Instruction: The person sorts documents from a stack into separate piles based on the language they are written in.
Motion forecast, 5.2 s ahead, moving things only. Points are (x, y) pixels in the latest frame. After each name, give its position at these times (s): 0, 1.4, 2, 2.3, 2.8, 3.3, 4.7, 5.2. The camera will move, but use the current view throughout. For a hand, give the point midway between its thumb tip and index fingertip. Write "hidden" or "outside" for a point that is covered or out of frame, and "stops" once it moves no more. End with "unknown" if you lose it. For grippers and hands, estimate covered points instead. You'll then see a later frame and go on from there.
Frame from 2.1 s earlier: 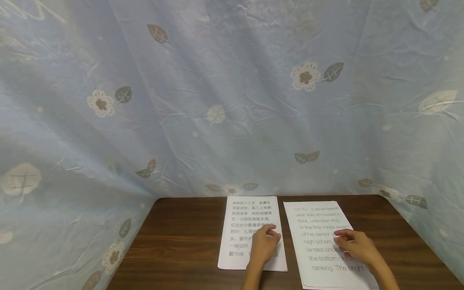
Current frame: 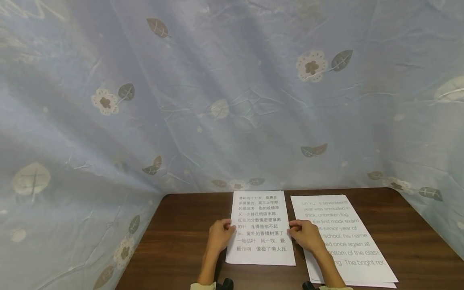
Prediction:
white sheet with Chinese text: (260, 226) (265, 227) (255, 226) (245, 227) (231, 229) (219, 231) (203, 236) (203, 236)
left hand: (232, 223) (239, 224) (226, 220) (218, 221) (205, 224) (192, 227) (175, 232) (173, 232)
right hand: (288, 227) (290, 224) (279, 225) (270, 227) (258, 229) (243, 232) (227, 239) (229, 239)

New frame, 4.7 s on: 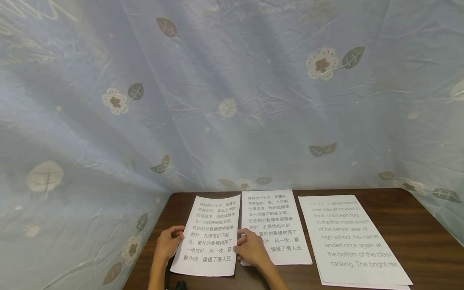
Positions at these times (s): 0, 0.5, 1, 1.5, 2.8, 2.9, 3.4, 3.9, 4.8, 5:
white sheet with Chinese text: (273, 226) (273, 226) (273, 226) (273, 226) (273, 226) (273, 226) (273, 226) (273, 226) (292, 228) (292, 229)
left hand: (182, 231) (181, 231) (186, 229) (204, 226) (241, 219) (242, 219) (242, 220) (243, 222) stops
right hand: (235, 239) (237, 239) (243, 237) (258, 233) (299, 225) stops

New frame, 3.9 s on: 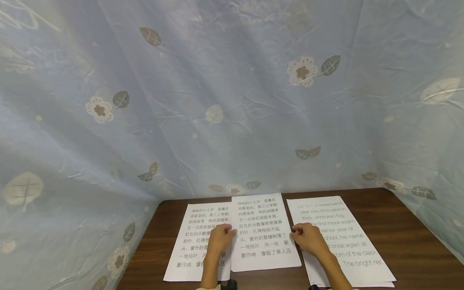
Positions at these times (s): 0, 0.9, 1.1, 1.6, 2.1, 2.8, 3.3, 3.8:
white sheet with Chinese text: (262, 230) (263, 231) (264, 230) (263, 230) (262, 231) (258, 231) (253, 231) (237, 233)
left hand: (233, 227) (237, 224) (236, 225) (235, 226) (235, 227) (231, 226) (226, 224) (210, 228)
right hand: (290, 231) (289, 229) (289, 229) (288, 228) (286, 229) (281, 228) (277, 228) (263, 230)

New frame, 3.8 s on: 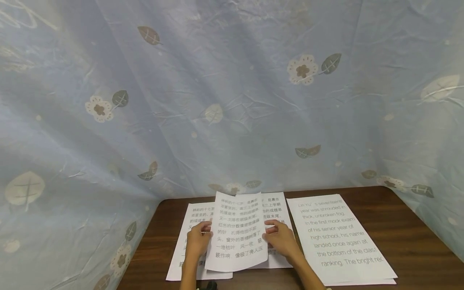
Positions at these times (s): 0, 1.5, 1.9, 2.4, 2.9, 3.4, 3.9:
white sheet with Chinese text: (238, 232) (207, 238) (204, 239) stops
left hand: (211, 227) (180, 234) (177, 235) stops
right hand: (263, 228) (233, 238) (229, 238) (227, 238) (227, 240) (226, 241) (225, 243)

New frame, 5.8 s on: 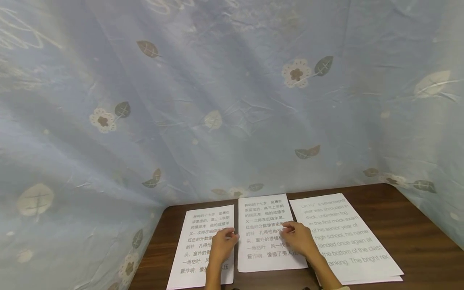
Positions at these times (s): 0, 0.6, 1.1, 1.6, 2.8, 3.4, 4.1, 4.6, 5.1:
white sheet with Chinese text: (268, 231) (268, 231) (268, 231) (267, 232) (264, 232) (260, 232) (248, 235) (237, 237) (224, 239)
left hand: (236, 232) (239, 231) (241, 232) (241, 231) (239, 228) (232, 228) (221, 228) (211, 231) (197, 235)
right hand: (280, 229) (295, 228) (294, 230) (291, 227) (285, 225) (282, 224) (272, 233) (263, 237) (251, 239)

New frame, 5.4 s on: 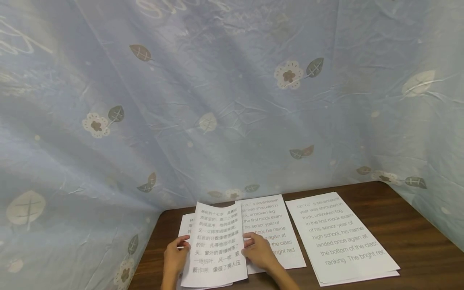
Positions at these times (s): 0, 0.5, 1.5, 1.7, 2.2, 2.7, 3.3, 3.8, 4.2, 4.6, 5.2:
white sheet with Chinese text: (215, 243) (208, 246) (203, 247) stops
left hand: (189, 240) (181, 244) (176, 246) (176, 247) (176, 246) (186, 241) (207, 237) (220, 233) (228, 231) (235, 229) (237, 231)
right hand: (241, 243) (234, 245) (229, 246) (229, 246) (231, 247) (239, 244) (269, 235) (286, 231) (292, 229) (294, 230) (295, 231)

